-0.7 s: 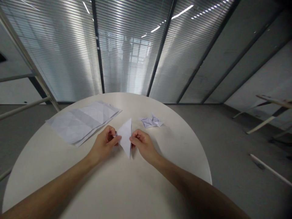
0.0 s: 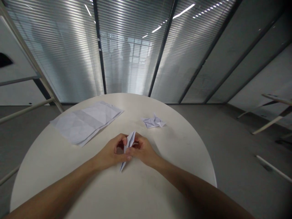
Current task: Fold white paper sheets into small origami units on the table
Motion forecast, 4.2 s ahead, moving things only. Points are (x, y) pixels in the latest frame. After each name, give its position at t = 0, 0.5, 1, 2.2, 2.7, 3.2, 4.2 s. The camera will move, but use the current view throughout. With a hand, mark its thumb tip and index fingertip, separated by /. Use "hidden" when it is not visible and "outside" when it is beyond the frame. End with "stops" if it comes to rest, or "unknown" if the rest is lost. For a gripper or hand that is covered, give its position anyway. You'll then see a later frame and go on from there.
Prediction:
small folded white paper boat: (129, 147) (129, 146) (132, 141) (126, 147) (127, 150) stops
left hand: (131, 157)/(126, 146) (130, 155)/(124, 144) (125, 150)/(129, 139) (119, 141)/(126, 134) (121, 155)/(128, 142) (121, 157)/(119, 155) (122, 148)/(122, 142)
right hand: (126, 150)/(129, 146) (127, 149)/(129, 143) (132, 147)/(130, 138) (133, 142)/(131, 139) (136, 148)/(128, 147) (134, 158)/(131, 153) (132, 147)/(135, 143)

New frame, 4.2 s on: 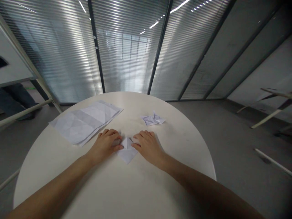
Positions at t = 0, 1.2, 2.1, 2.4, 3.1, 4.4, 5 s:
small folded white paper boat: (128, 150) (128, 145) (128, 143) (128, 145) (129, 149) (129, 141) (128, 141)
left hand: (122, 146)/(121, 140) (123, 141)/(122, 142) (123, 146)/(124, 135) (123, 145)/(123, 142) (124, 150)/(122, 150) (126, 142)/(128, 134) (128, 145)/(129, 135)
right hand: (132, 145)/(135, 141) (132, 141)/(131, 139) (133, 145)/(132, 135) (134, 143)/(132, 139) (131, 155)/(131, 148) (128, 145)/(129, 133) (129, 143)/(126, 131)

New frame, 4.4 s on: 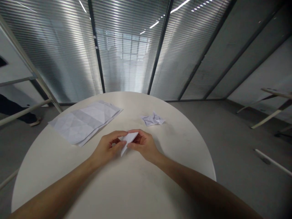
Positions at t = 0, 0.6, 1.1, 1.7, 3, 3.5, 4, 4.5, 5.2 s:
small folded white paper boat: (128, 141) (127, 141) (127, 148) (126, 149) (127, 149) (126, 145) (128, 142) stops
left hand: (125, 142)/(128, 135) (128, 145)/(129, 135) (123, 148)/(127, 144) (124, 150)/(120, 151) (120, 144)/(124, 140) (123, 140)/(124, 132) (124, 146)/(127, 146) (126, 144)/(126, 145) (123, 140)/(123, 141)
right hand: (128, 146)/(128, 133) (128, 143)/(125, 131) (131, 145)/(125, 144) (129, 150)/(130, 150) (132, 146)/(128, 141) (132, 143)/(130, 142) (136, 143)/(131, 146) (133, 140)/(131, 137) (132, 140)/(131, 139)

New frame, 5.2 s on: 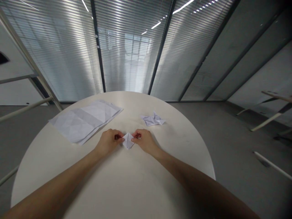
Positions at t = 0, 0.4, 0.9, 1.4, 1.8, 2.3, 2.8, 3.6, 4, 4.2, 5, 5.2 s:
small folded white paper boat: (128, 141) (128, 144) (128, 146) (128, 143) (127, 144) (126, 144) (126, 143) (125, 143) (126, 141) (127, 134) (127, 134) (125, 136)
left hand: (124, 139)/(123, 140) (122, 140)/(123, 143) (124, 146)/(120, 148) (123, 144)/(122, 145) (125, 145)/(124, 147) (124, 144)/(125, 144) (126, 142)/(124, 144) (126, 140)/(123, 142) (121, 133)/(119, 135) (116, 129)/(115, 130) (123, 141)/(121, 124) (125, 142)/(123, 134)
right hand: (132, 140)/(132, 139) (133, 141)/(133, 143) (129, 151)/(131, 148) (129, 145)/(130, 145) (128, 145)/(129, 145) (129, 145)/(127, 144) (130, 143)/(129, 145) (130, 142)/(130, 143) (133, 137)/(133, 138) (139, 130)/(140, 131) stops

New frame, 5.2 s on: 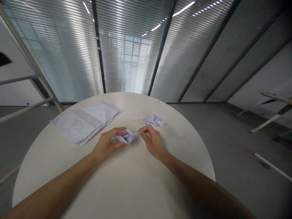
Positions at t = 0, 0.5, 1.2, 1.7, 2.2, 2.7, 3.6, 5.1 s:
small folded white paper boat: (126, 137) (127, 133) (128, 135) (129, 136) (151, 114) (154, 120) (150, 122) (151, 121)
creased white paper sheet: (87, 121) (87, 121) (87, 121) (87, 121) (87, 121) (87, 121) (87, 119) (123, 155)
left hand: (126, 143)/(124, 135) (123, 135)/(116, 132) (121, 135)/(119, 132) (121, 137)/(120, 137) (119, 133)/(118, 131) (119, 134)/(118, 134) (104, 129)/(100, 121) (152, 195)/(150, 171)
right hand: (141, 132)/(141, 133) (137, 137)/(140, 129) (136, 136)/(138, 133) (139, 135)/(139, 136) (160, 119)/(160, 118) (162, 120)/(162, 119) (158, 122)/(157, 122) (139, 142)/(137, 133)

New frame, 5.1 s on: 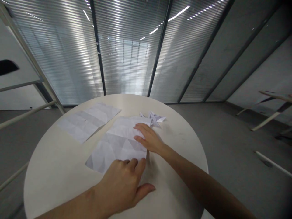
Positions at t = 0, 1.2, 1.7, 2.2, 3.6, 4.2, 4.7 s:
creased white paper sheet: (120, 146) (123, 153) (125, 152) (122, 134) (128, 137) (125, 143) (124, 135)
left hand: (145, 179)/(145, 161) (106, 160)/(114, 139) (101, 154)/(111, 145) unknown
right hand: (136, 137)/(134, 129) (146, 160)/(139, 141) (150, 152)/(143, 144) (143, 142)/(148, 146) (144, 152)/(137, 139) (137, 179)/(126, 155) (131, 162)/(127, 143)

